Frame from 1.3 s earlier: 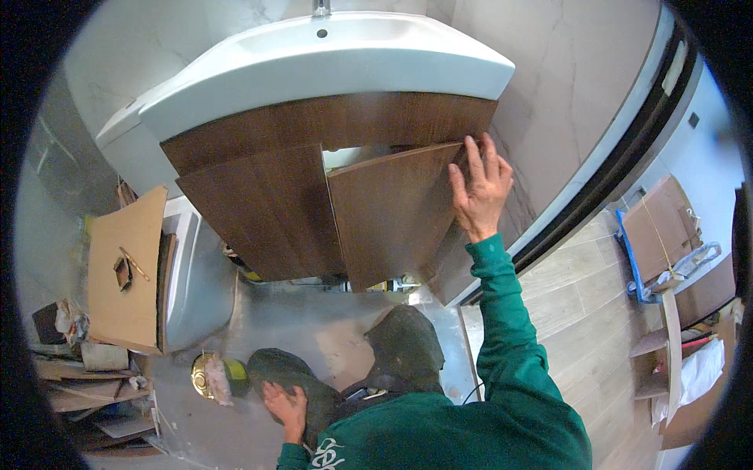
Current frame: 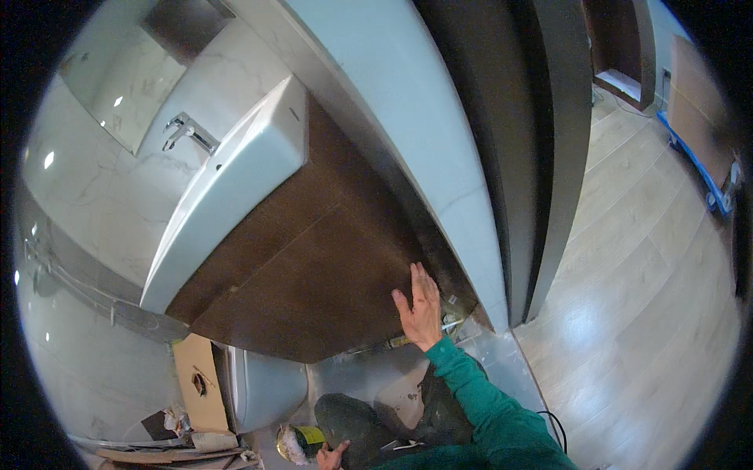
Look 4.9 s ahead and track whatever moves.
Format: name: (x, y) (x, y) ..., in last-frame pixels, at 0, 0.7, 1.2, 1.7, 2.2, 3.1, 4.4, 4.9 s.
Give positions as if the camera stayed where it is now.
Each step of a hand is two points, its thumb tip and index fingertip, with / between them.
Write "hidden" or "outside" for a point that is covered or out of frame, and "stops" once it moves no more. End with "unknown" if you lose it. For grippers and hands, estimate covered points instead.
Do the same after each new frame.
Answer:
left hand: (350, 441)/(338, 442) (359, 432)/(343, 428) (353, 430)/(340, 428) (337, 426)/(329, 425) (331, 423)/(326, 425) (335, 423)/(335, 428) (361, 431)/(359, 436) (319, 410)/(317, 405)
right hand: (395, 290)/(415, 261) (322, 139)/(321, 132) (320, 140)/(319, 133) (330, 122)/(320, 125) (346, 123)/(321, 134) (348, 107)/(330, 125) (381, 170)/(383, 177) (299, 253)/(292, 210)

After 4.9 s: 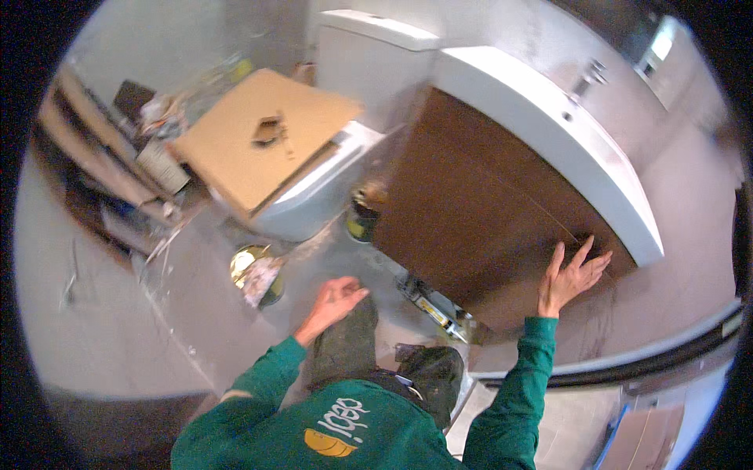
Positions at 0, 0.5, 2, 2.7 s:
left hand: (365, 294)/(356, 283) (246, 193)/(245, 190) (550, 252)/(573, 230) (539, 256)/(551, 235)
right hand: (560, 243)/(597, 239) (588, 273)/(621, 276) (508, 381)/(518, 374) (470, 324)/(471, 324)

